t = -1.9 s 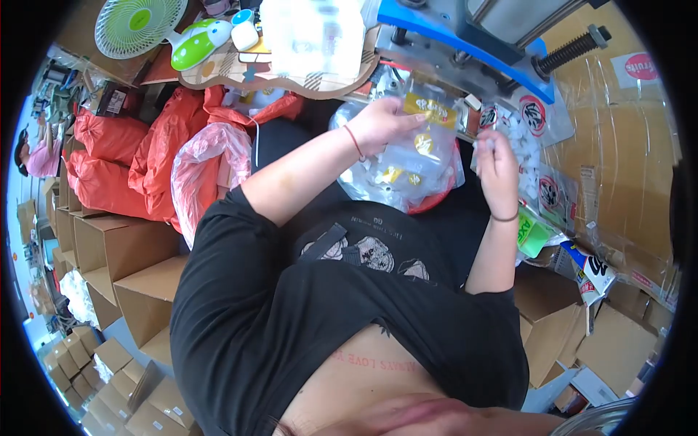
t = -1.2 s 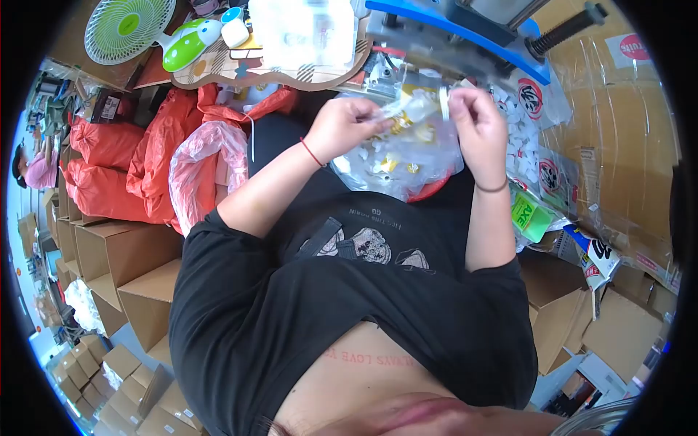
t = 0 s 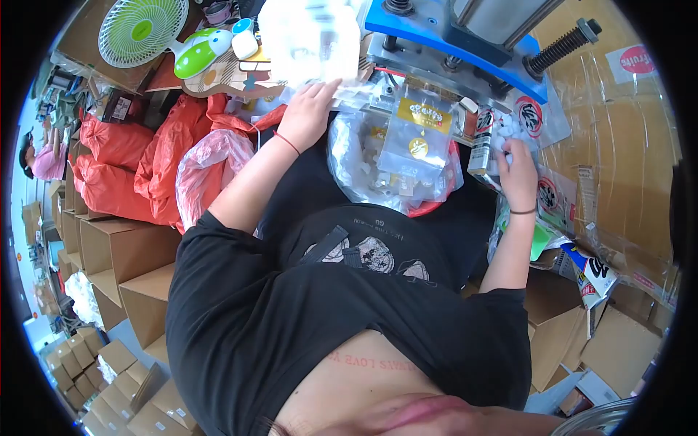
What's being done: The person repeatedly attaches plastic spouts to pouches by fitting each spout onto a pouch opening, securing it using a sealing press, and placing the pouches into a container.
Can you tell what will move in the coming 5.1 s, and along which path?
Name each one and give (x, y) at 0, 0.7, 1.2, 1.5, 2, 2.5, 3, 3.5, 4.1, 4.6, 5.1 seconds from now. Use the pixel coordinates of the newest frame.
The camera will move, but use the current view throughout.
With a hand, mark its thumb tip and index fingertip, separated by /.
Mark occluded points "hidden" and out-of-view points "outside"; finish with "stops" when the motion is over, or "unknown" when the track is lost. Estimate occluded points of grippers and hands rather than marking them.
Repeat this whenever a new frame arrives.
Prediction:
clear pouch with gold label: (325, 65) (404, 138) (441, 192) (427, 146) (419, 133) hidden hidden hidden hidden hidden hidden
clear pouch with gold label: hidden (315, 49) (315, 49) (315, 49) (326, 54) (427, 158) (433, 178) (421, 134) hidden hidden hidden
clear pouch with gold label: hidden hidden hidden hidden hidden (315, 51) (315, 51) (316, 43) (431, 154) (424, 144) (421, 133)
clear pouch with gold label: hidden hidden hidden hidden hidden hidden hidden hidden (313, 49) (313, 49) (326, 62)
white plastic spout: (506, 153) (484, 141) (469, 154) (443, 102) hidden hidden hidden hidden hidden hidden hidden
white plastic spout: hidden hidden hidden hidden (521, 165) (468, 119) (453, 130) hidden hidden hidden hidden
white plastic spout: hidden hidden hidden hidden hidden hidden hidden (499, 156) (454, 114) (434, 97) hidden
left hand: (330, 105)/(339, 83) (394, 145)/(389, 143) (436, 183)/(441, 187) (425, 151)/(430, 145) (340, 107)/(342, 70) (402, 152)/(395, 152) (426, 178)/(435, 168) (354, 74)/(324, 37) (412, 157)/(406, 158) (422, 145)/(427, 140) (341, 108)/(346, 80)
right hand: (501, 151)/(507, 147) (486, 145)/(489, 136) (474, 152)/(472, 144) (507, 150)/(511, 139) (511, 162)/(521, 152) (469, 129)/(468, 120) (511, 138)/(508, 131) (493, 156)/(494, 150) (455, 121)/(457, 113) (474, 168)/(476, 152) (507, 168)/(509, 155)

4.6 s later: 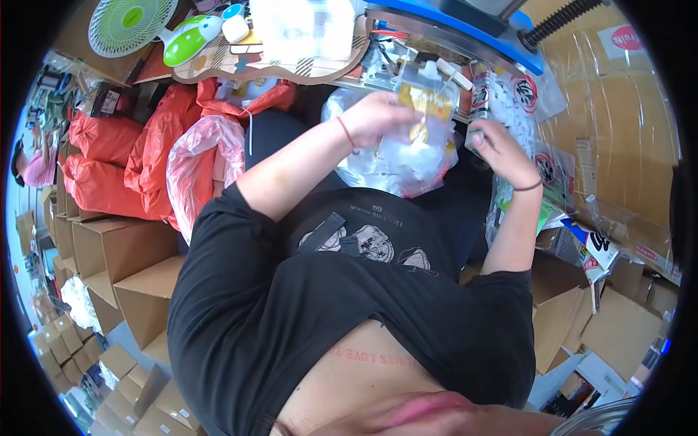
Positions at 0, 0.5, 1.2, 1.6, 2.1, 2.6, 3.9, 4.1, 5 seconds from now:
clear pouch with gold label: (305, 26) (320, 38) (437, 153) (418, 106) (416, 106) hidden hidden hidden hidden
clear pouch with gold label: hidden hidden (307, 25) (307, 25) (337, 70) (428, 124) (421, 108) (421, 108) hidden
clear pouch with gold label: hidden hidden hidden hidden hidden (312, 24) (317, 17) (337, 67) (424, 122)
white plastic spout: hidden (505, 133) (464, 113) (427, 63) hidden hidden hidden hidden hidden
white plastic spout: hidden hidden hidden hidden (506, 122) (455, 87) hidden hidden hidden
white plastic spout: hidden hidden hidden hidden hidden hidden (483, 133) (499, 132) (434, 75)
left hand: (420, 118)/(424, 114) (335, 86)/(339, 58) (427, 144)/(429, 151) (415, 103)/(417, 103) (323, 83)/(336, 71) (415, 138)/(413, 139) (353, 51)/(324, 20) (336, 85)/(339, 58) (423, 122)/(428, 119)
right hand: (473, 141)/(473, 126) (505, 142)/(506, 129) (465, 100)/(461, 104) (492, 126)/(492, 113) (503, 122)/(503, 118) (449, 89)/(452, 84) (486, 133)/(484, 129) (488, 130)/(488, 128) (501, 130)/(503, 115)

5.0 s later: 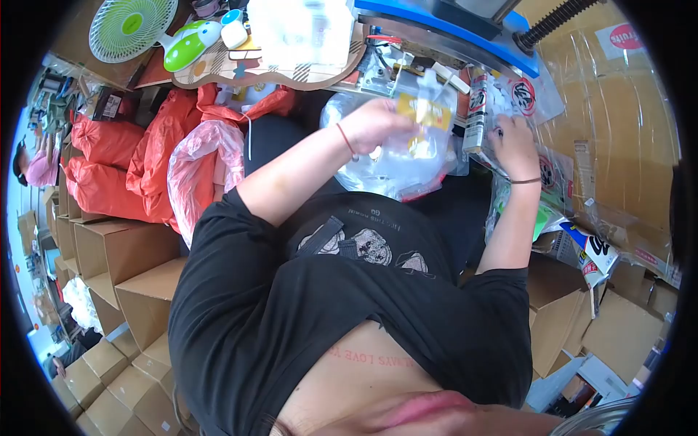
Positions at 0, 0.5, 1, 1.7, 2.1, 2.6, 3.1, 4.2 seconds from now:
clear pouch with gold label: (420, 126) (414, 113) (414, 113) hidden hidden hidden hidden hidden
clear pouch with gold label: (303, 31) (315, 37) (415, 120) (416, 114) (414, 115) hidden hidden hidden
clear pouch with gold label: hidden hidden (305, 27) (305, 27) (329, 57) (431, 135) (416, 123) hidden
clear pouch with gold label: hidden hidden hidden hidden hidden (305, 29) (305, 29) (424, 146)
white plastic spout: hidden (501, 134) (450, 88) hidden hidden hidden hidden hidden
white plastic spout: hidden hidden hidden hidden hidden (458, 97) (427, 75) hidden
left hand: (419, 127)/(424, 123) (333, 82)/(333, 48) (403, 131)/(393, 130) (417, 105)/(416, 105) (331, 93)/(340, 65) (412, 138)/(406, 139) (415, 122)/(419, 119) (414, 148)/(410, 148)
right hand: (498, 133)/(501, 118) (501, 138)/(504, 128) (450, 92)/(451, 88) (491, 135)/(493, 115) (488, 136)/(486, 122) (456, 97)/(457, 94) (486, 137)/(492, 127) (457, 92)/(452, 96)

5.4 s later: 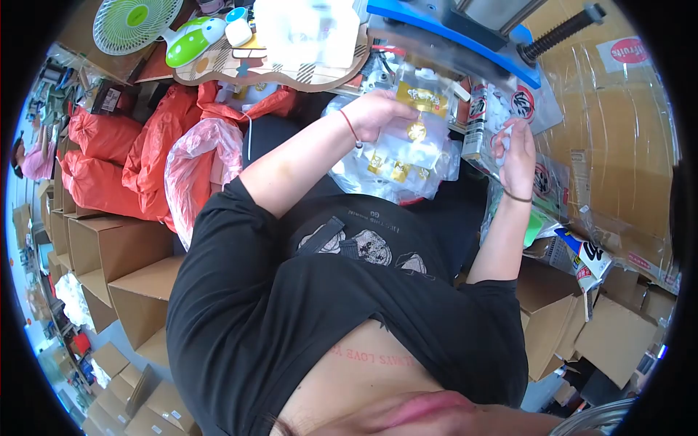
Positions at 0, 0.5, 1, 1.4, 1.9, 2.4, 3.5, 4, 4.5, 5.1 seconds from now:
clear pouch with gold label: (309, 31) (332, 66) (421, 147) (420, 142) (428, 126) (428, 126) hidden hidden hidden hidden
clear pouch with gold label: hidden hidden (311, 25) (311, 25) (319, 36) (403, 117) (414, 118) (415, 117) hidden hidden
clear pouch with gold label: hidden hidden hidden hidden hidden (312, 27) (312, 27) (355, 79) (430, 153) (420, 130)
white plastic spout: hidden (508, 127) (443, 101) (433, 92) (432, 87) (431, 83) hidden hidden hidden hidden
white plastic spout: hidden hidden hidden (511, 127) (493, 147) (482, 127) hidden hidden hidden hidden
white plastic spout: hidden hidden hidden hidden hidden hidden (512, 154) (488, 129) (462, 107) (433, 81)
left hand: (418, 114)/(423, 110) (338, 101)/(345, 78) (410, 139)/(409, 146) (420, 141)/(425, 136) (343, 82)/(336, 45) (391, 124)/(386, 125) (397, 91)/(385, 80) (336, 89)/(340, 82) (420, 146)/(420, 155) (418, 131)/(422, 130)
right hand: (521, 121)/(504, 127) (510, 130)/(501, 122) (443, 103)/(442, 100) (500, 124)/(507, 111) (485, 146)/(489, 129) (478, 126)/(481, 119) (541, 137)/(527, 130) (487, 125)/(486, 115) (466, 105)/(464, 98) (483, 134)/(492, 122)

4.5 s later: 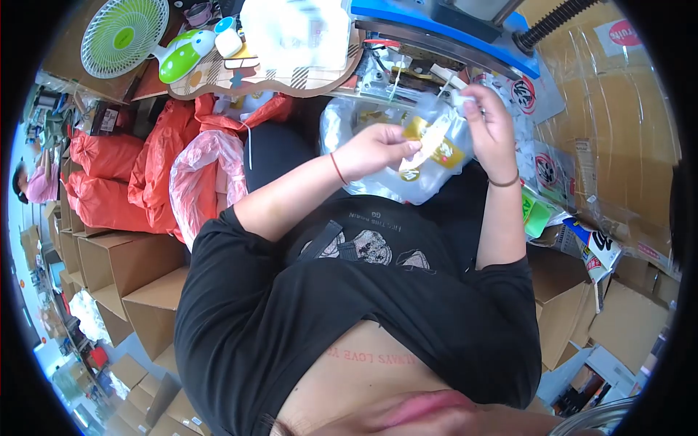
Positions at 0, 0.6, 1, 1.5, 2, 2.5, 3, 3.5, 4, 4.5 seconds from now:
clear pouch with gold label: (430, 153) (419, 128) (413, 118) (413, 118) hidden hidden hidden hidden hidden hidden
clear pouch with gold label: (299, 33) (299, 33) (304, 26) (370, 111) (427, 167) (414, 115) (413, 118) hidden hidden hidden
clear pouch with gold label: hidden hidden hidden (300, 32) (300, 32) (300, 32) (357, 85) (422, 147) (440, 170) (417, 116)
white plastic spout: (460, 102) (429, 78) hidden hidden hidden hidden hidden hidden hidden hidden
white plastic spout: hidden hidden (497, 135) (487, 115) (449, 125) hidden hidden hidden hidden hidden
white plastic spout: hidden hidden hidden hidden hidden hidden (469, 139) (460, 115) (465, 128) hidden
left hand: (420, 146)/(421, 154) (417, 130)/(422, 129) (346, 58)/(317, 30) (364, 114)/(360, 115) (424, 162)/(428, 166) (396, 91)/(385, 93) (339, 91)/(342, 89) (411, 144)/(415, 146) (429, 163)/(435, 166) (413, 108)/(415, 107)
right hand: (464, 101)/(461, 93) (484, 127)/(493, 114) (495, 141)/(498, 127) (485, 121)/(490, 113) (451, 119)/(445, 116) (482, 161)/(484, 147) (461, 143)/(467, 137) (465, 108)/(461, 109) (474, 122)/(470, 121) (497, 124)/(492, 120)

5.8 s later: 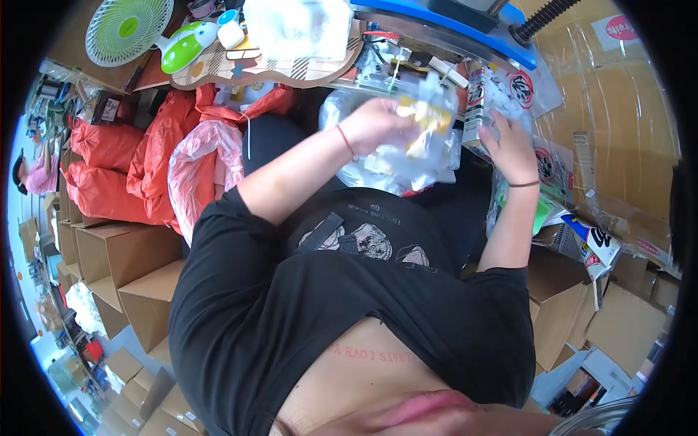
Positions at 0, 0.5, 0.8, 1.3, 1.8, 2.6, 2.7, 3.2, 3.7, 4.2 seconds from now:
clear pouch with gold label: (421, 129) (413, 109) (413, 109) hidden hidden hidden hidden hidden hidden hidden
clear pouch with gold label: (301, 28) (304, 25) (332, 67) (403, 128) (422, 141) (442, 172) (437, 167) (415, 107) (411, 108) hidden
clear pouch with gold label: hidden hidden hidden (302, 28) (302, 28) (302, 28) (302, 28) (302, 28) (317, 45) (420, 121)
white plastic spout: hidden hidden hidden hidden (477, 124) (474, 144) (468, 131) (423, 60) hidden hidden
white plastic spout: hidden hidden hidden hidden hidden hidden hidden hidden (516, 130) (441, 82)
left hand: (416, 124)/(422, 122) (338, 67)/(322, 34) (327, 80)/(331, 73) (390, 122)/(397, 123) (411, 142)/(407, 144) (432, 162)/(439, 168) (430, 162)/(436, 166) (412, 97)/(414, 93) (333, 88)/(335, 60) (397, 123)/(396, 123)
right hand: (485, 125)/(494, 111) (481, 155)/(485, 141) (491, 138)/(494, 127) (499, 131)/(501, 126) (483, 134)/(483, 113) (484, 147)/(473, 133) (499, 131)/(494, 122) (502, 123)/(504, 111) (515, 126)/(517, 123) (443, 88)/(444, 81)

